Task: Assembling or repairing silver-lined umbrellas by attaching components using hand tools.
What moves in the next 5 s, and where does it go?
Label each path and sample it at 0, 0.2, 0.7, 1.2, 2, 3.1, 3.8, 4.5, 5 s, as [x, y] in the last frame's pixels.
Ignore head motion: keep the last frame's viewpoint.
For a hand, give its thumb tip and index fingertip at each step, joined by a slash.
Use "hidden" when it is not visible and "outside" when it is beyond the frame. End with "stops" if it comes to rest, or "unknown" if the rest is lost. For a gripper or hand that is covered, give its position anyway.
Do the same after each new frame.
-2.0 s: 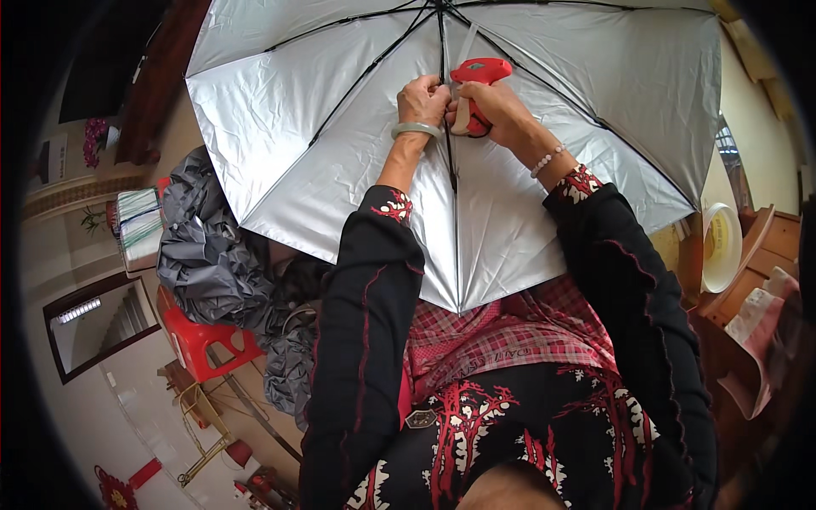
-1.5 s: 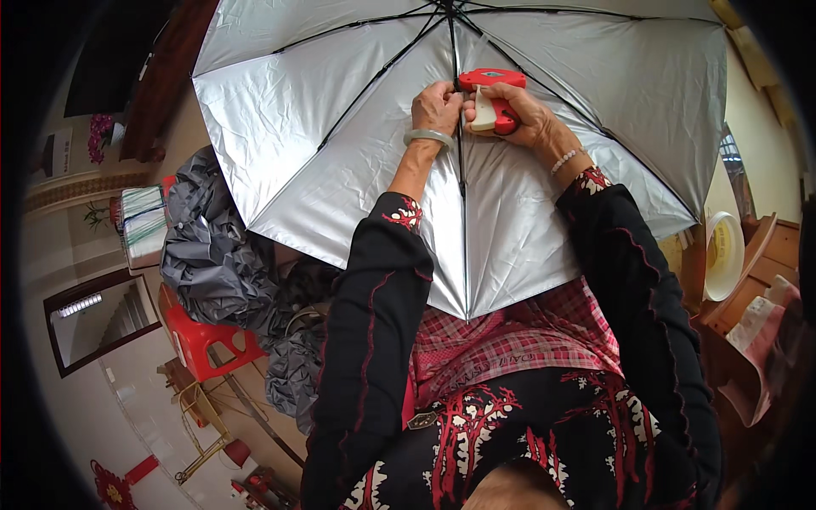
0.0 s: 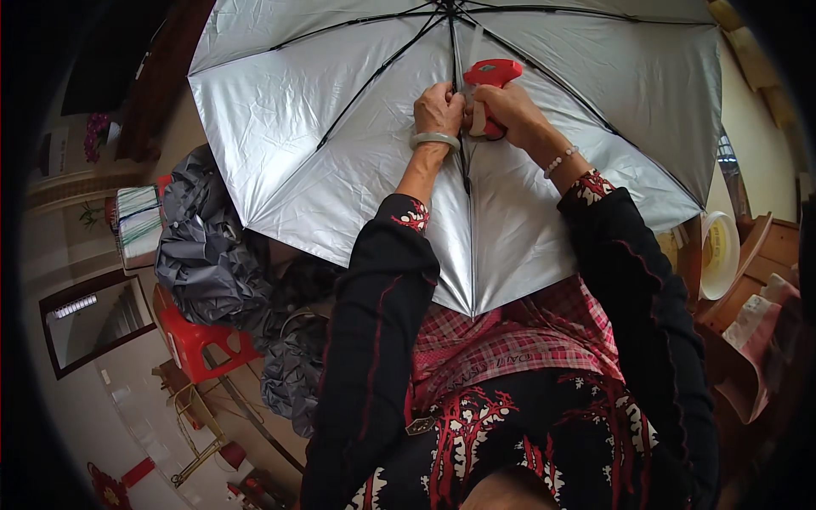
left hand: [458, 90]/[449, 92] [457, 93]/[451, 94] [458, 91]/[451, 90] [459, 97]/[453, 100] [433, 86]/[427, 88] [441, 90]/[439, 85] [439, 92]/[437, 88] [461, 91]/[453, 87] [443, 92]/[438, 83]
right hand: [479, 91]/[475, 96] [477, 95]/[470, 97] [491, 87]/[476, 90] [481, 87]/[473, 92] [485, 88]/[481, 89] [471, 88]/[459, 90] [470, 89]/[462, 90] [487, 81]/[482, 86] [462, 95]/[457, 97]

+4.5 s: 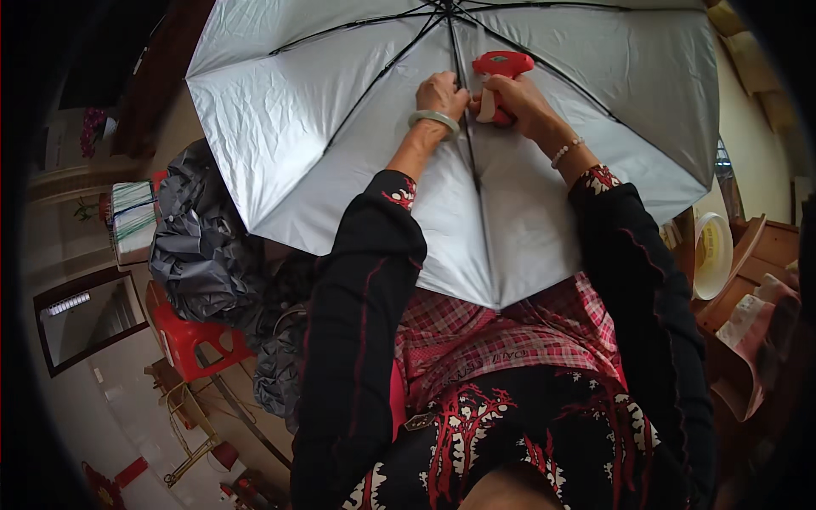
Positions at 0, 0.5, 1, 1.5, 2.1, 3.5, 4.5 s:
silver-lined gray umbrella: [451, 61] [450, 61] [452, 60] [450, 62] [455, 58] [451, 81] [494, 72]
red tagging gun: [501, 74] [480, 83] [490, 86] [484, 84] [494, 80] [723, 204] [644, 241]
left hand: [462, 88]/[455, 85] [444, 89]/[439, 80] [449, 88]/[442, 81] [448, 89]/[447, 86] [447, 87]/[443, 84] [493, 159]/[489, 131] [502, 254]/[502, 245]
right hand: [489, 80]/[483, 84] [464, 92]/[458, 94] [480, 86]/[467, 89] [471, 90]/[463, 91] [483, 82]/[471, 87] [712, 210]/[707, 200] [640, 256]/[657, 248]

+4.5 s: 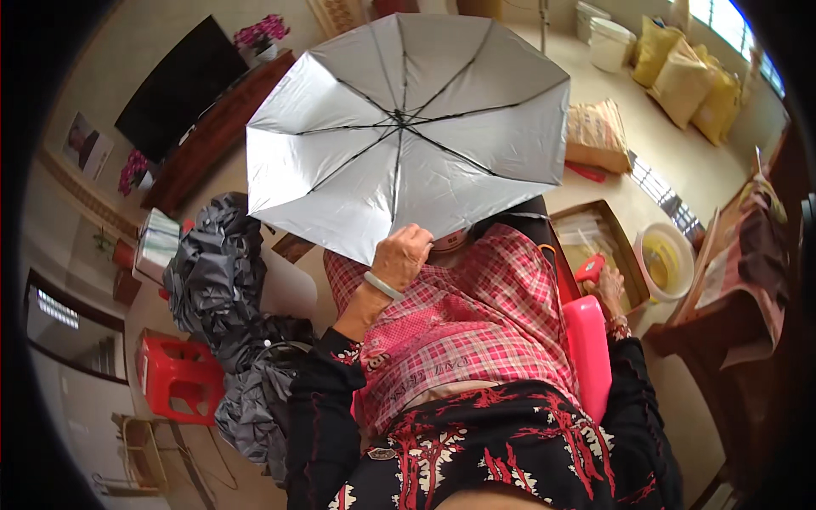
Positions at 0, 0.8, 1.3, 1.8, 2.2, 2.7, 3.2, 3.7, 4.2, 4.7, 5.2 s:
silver-lined gray umbrella: [402, 125] [407, 148] [461, 12] outside outside [536, 14] [431, 42] [383, 120] [415, 149] [463, 140] [429, 185]
left hand: [429, 245]/[427, 238] [448, 329]/[445, 326] [297, 214]/[319, 206] [407, 249]/[423, 249] [410, 263]/[408, 260] [434, 269]/[447, 265] [402, 196]/[404, 196] [202, 210]/[207, 204] [375, 207]/[372, 186] [426, 159]/[428, 147] [428, 232]/[428, 205]
right hand: [588, 281]/[604, 269] [366, 79]/[371, 73] [370, 18]/[358, 13] outside outside outside [412, 35]/[404, 58] [404, 178]/[400, 198] [392, 250]/[400, 265] [470, 68]/[454, 48] [416, 130]/[403, 112]

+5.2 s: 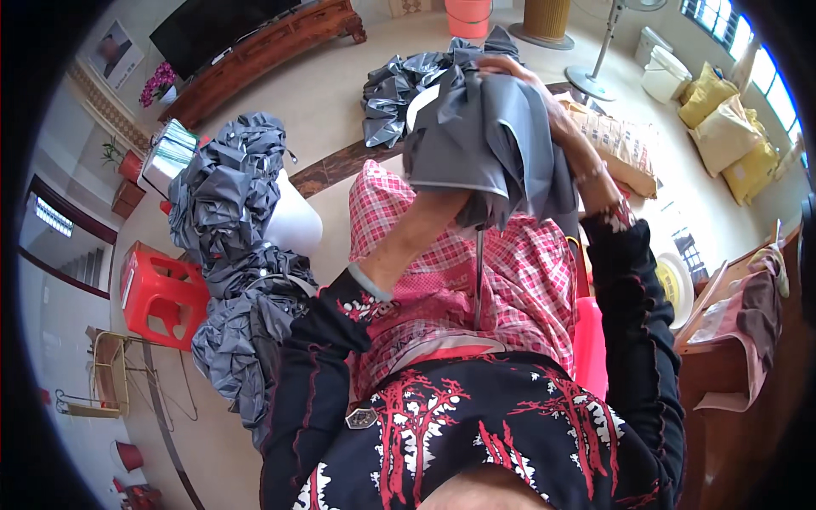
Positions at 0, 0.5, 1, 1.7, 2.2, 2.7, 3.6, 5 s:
silver-lined gray umbrella: [487, 147] [454, 248] [415, 59] hidden hidden hidden hidden hidden
silver-lined gray umbrella: hidden hidden hidden [246, 329] [269, 363] [235, 323] [351, 167] [389, 142]
left hand: [473, 193]/[479, 167] [465, 274]/[469, 250] [394, 46]/[410, 54] [402, 264]/[409, 251] [224, 334]/[213, 321] [168, 268]/[170, 254] [282, 21]/[311, 11] [346, 163]/[362, 165]
right hand: [490, 90]/[480, 70] [431, 177]/[428, 180] [503, 104]/[496, 106] [463, 199]/[461, 203] [474, 205]/[473, 209] [469, 200]/[471, 206] [471, 154]/[465, 148] [393, 221]/[400, 220]

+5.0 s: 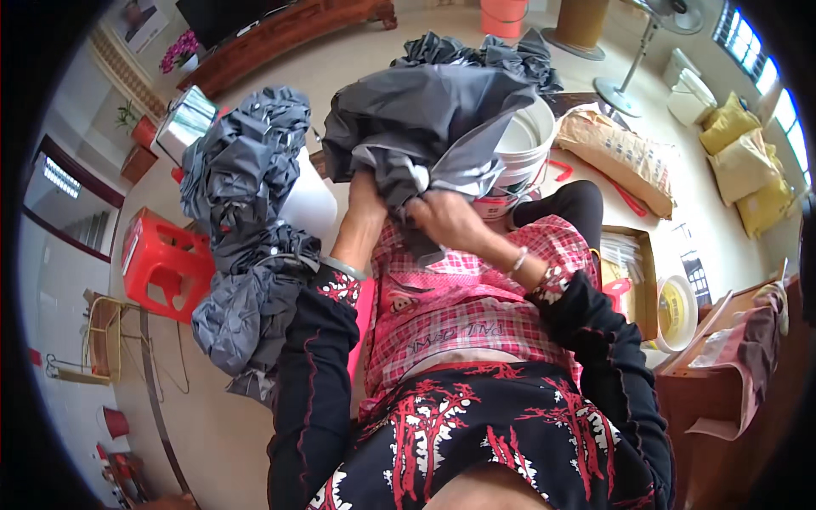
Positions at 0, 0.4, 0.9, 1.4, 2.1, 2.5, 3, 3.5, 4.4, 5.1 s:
silver-lined gray umbrella: [427, 134] [322, 139] [519, 81] [550, 75] outside outside outside outside [481, 122] [493, 123]
left hand: [374, 149]/[390, 153] [281, 143]/[297, 148] [487, 194]/[498, 200] [512, 221]/[526, 217] [523, 209]/[537, 195] [528, 255]/[545, 234] [525, 267]/[549, 245] [458, 187]/[463, 179] [477, 256]/[474, 228] [465, 225]/[470, 229]
right hand: [417, 215]/[423, 214] [526, 267]/[536, 273] [488, 108]/[485, 113] [534, 67]/[527, 75] outside outside outside outside [478, 254]/[478, 241] [540, 241]/[542, 237]

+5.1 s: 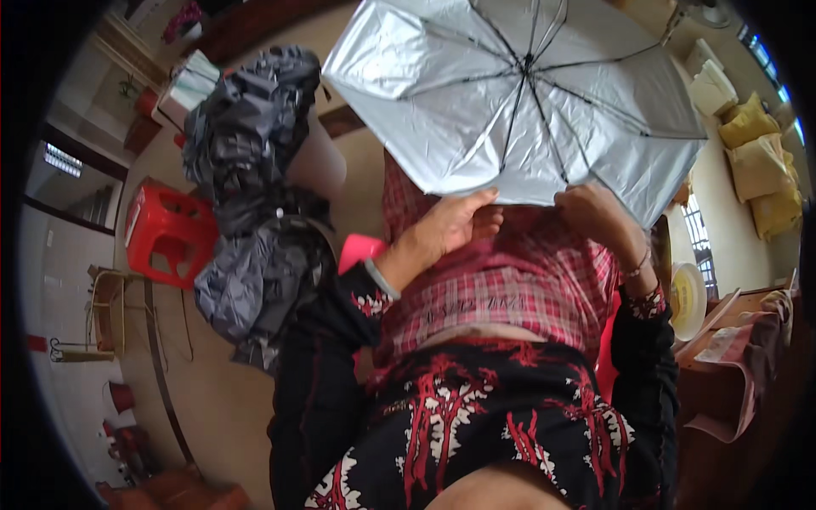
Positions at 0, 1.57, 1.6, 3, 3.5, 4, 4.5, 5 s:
red tagging gun: [638, 273] [638, 273] [637, 270] [571, 143] [530, 172] [521, 183] stops
silver-lined gray umbrella: [525, 83] [536, 85] [535, 88] [511, 137] stops
left hand: [489, 188]/[494, 193] [483, 161]/[478, 166] [483, 161]/[479, 166] [482, 158]/[478, 164] [484, 166]/[483, 169] [484, 170]/[484, 171] [481, 173]/[479, 179] [488, 172]/[488, 181]
right hand: [567, 212]/[568, 208] [579, 232]/[582, 228] [581, 232]/[584, 229] [561, 140]/[550, 148] [517, 175]/[514, 178] [506, 182]/[502, 183] [514, 179]/[503, 181] [514, 182]/[503, 183]

